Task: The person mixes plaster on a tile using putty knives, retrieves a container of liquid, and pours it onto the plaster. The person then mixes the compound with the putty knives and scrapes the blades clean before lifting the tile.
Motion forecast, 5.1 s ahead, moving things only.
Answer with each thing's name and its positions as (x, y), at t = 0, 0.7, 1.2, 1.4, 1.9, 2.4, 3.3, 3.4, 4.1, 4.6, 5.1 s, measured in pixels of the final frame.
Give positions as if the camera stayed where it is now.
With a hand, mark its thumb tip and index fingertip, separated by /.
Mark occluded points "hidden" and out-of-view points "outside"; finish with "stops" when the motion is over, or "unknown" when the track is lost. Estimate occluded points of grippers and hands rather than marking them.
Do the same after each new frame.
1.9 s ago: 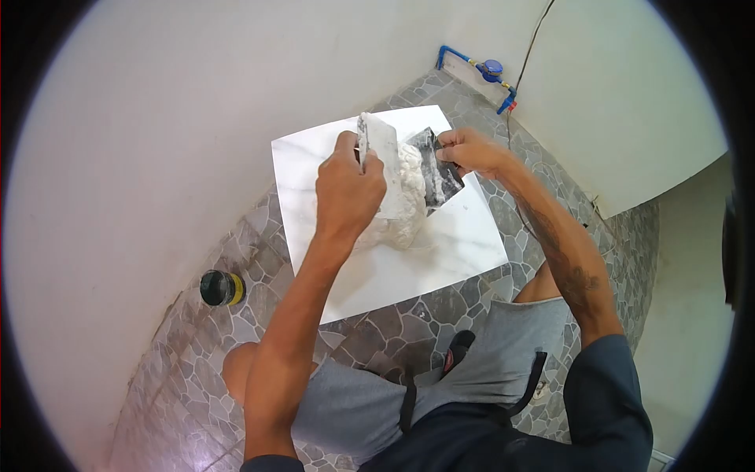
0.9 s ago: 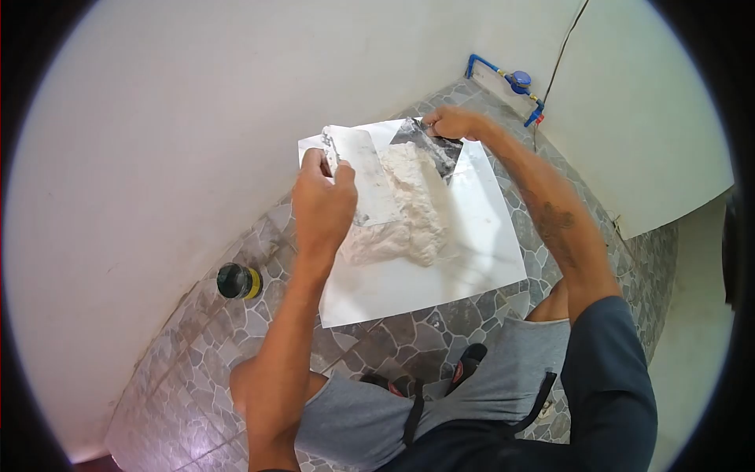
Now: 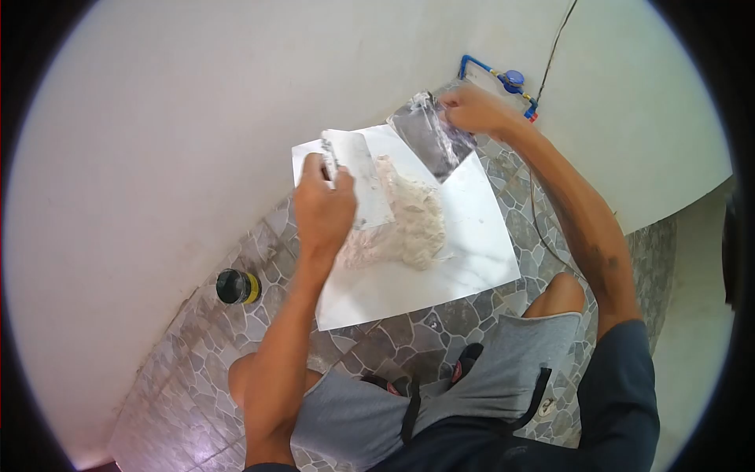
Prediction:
white plaster-coated putty knife: (359, 179) (289, 169) (282, 148) (274, 155) (250, 162) (253, 154) (216, 165) (213, 166) (284, 150) (414, 161) (407, 159)
dark metal putty knife: (432, 137) (384, 150) (392, 135) (382, 128) (325, 208) (383, 195) (304, 262) (318, 268) (403, 183) (444, 177) (438, 181)
mound of white plaster: (396, 218) (386, 215) (362, 229) (362, 229) (358, 230) (353, 233) (352, 250) (356, 253) (380, 242) (422, 231) (422, 231)
left hand: (342, 169)/(331, 172) (260, 160)/(263, 161) (246, 142)/(254, 140) (236, 151)/(244, 148) (211, 157)/(221, 151) (215, 151)/(225, 144) (165, 170)/(183, 155) (162, 171)/(180, 156) (252, 141)/(258, 142) (414, 178)/(399, 175) (409, 176)/(396, 172)
right hand: (447, 119)/(460, 120) (383, 137)/(378, 135) (399, 115)/(385, 114) (375, 110)/(366, 109) (310, 164)/(307, 168) (417, 185)/(396, 193) (300, 233)/(291, 248) (310, 240)/(303, 254) (429, 160)/(412, 159) (449, 160)/(457, 167) (459, 179)/(462, 179)

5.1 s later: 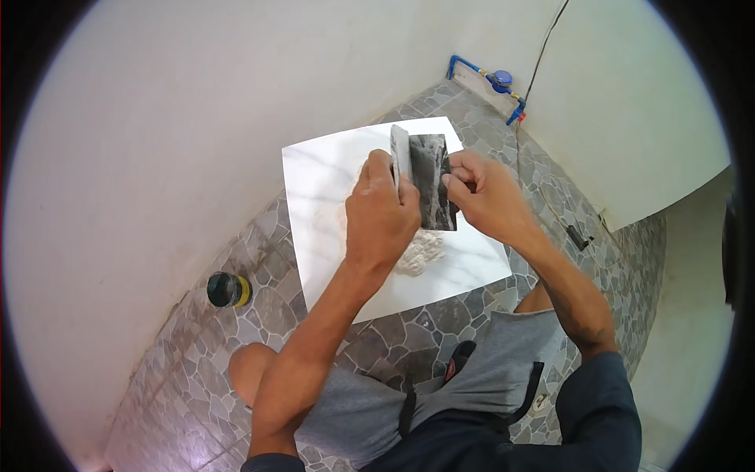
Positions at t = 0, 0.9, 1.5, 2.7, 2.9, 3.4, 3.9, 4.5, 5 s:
white plaster-coated putty knife: (401, 159) (416, 201) (429, 182) (405, 162) (392, 159) (385, 152) (418, 148) (397, 161) (442, 177)
dark metal putty knife: (432, 181) (476, 193) (431, 175) (415, 185) (416, 195) (446, 170) (443, 149) (437, 164) (442, 136)
left hand: (404, 176)/(391, 172) (373, 211)/(396, 197) (375, 194)/(389, 175) (405, 180)/(398, 175) (391, 178)/(384, 173) (382, 173)/(373, 169) (420, 196)/(414, 188) (398, 186)/(392, 184) (431, 216)/(435, 204)
right hand: (452, 179)/(455, 179) (535, 197)/(520, 184) (475, 177)/(462, 164) (426, 184)/(425, 181) (435, 189)/(435, 181) (470, 173)/(470, 178) (441, 165)/(439, 172) (453, 181)/(452, 190) (459, 163)/(456, 168)

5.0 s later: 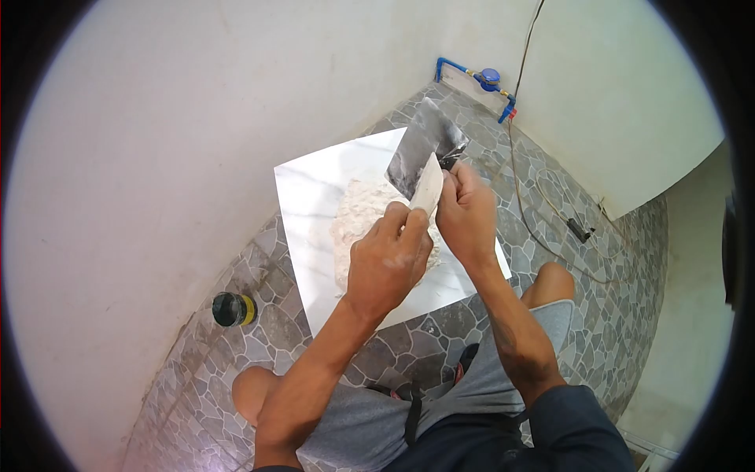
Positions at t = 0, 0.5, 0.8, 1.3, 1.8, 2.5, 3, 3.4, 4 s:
white plaster-coated putty knife: (427, 189) (419, 181) (380, 179) (387, 206) (386, 224) (316, 177) (331, 197) (346, 216) (335, 196)
dark metal putty knife: (425, 146) (440, 157) (436, 177) (468, 167) (433, 202) (419, 183) (424, 203) (407, 214) (448, 199)
left hand: (420, 229)/(421, 218) (412, 222)/(411, 214) (378, 203)/(373, 200) (347, 218)/(362, 204) (344, 232)/(364, 214) (299, 176)/(294, 176) (303, 181)/(312, 180) (329, 188)/(341, 188) (311, 180)/(322, 180)
right hand: (444, 173)/(442, 177) (447, 190)/(449, 198) (457, 200)/(460, 207) (510, 179)/(502, 159) (490, 200)/(469, 187) (461, 184)/(449, 170) (447, 180)/(435, 178) (417, 192)/(417, 198) (472, 195)/(458, 189)

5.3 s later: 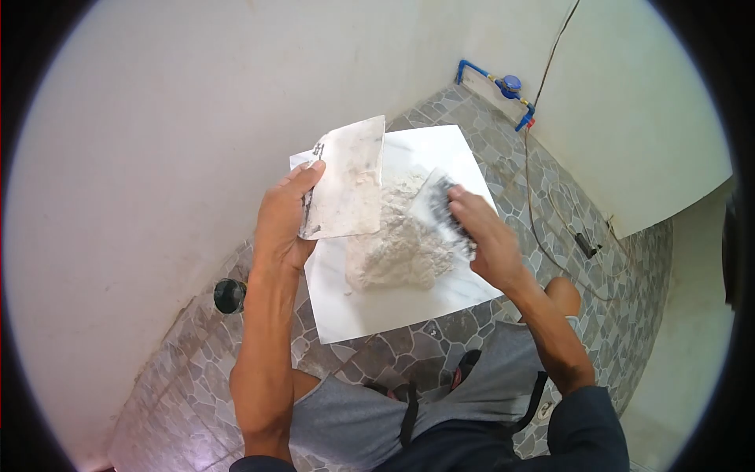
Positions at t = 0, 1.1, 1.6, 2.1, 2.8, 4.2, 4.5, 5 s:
white plaster-coated putty knife: (347, 179) (350, 166) (339, 161) (358, 164) (415, 186) (304, 174) (258, 218) (285, 265)
dark metal putty knife: (440, 211) (410, 221) (447, 195) (452, 193) (513, 171) (466, 172) (514, 183) (509, 212)
left hand: (319, 164)/(334, 163) (324, 149)/(330, 151) (310, 146)/(316, 152) (343, 154)/(337, 150) (391, 199)/(400, 185) (273, 160)/(283, 161) (252, 214)/(262, 213) (285, 257)/(291, 257)
right hand: (470, 228)/(454, 201) (452, 237)/(419, 218) (478, 217)/(474, 209) (472, 198)/(472, 202) (532, 193)/(526, 184) (496, 174)/(489, 170) (527, 184)/(518, 180) (514, 207)/(503, 204)

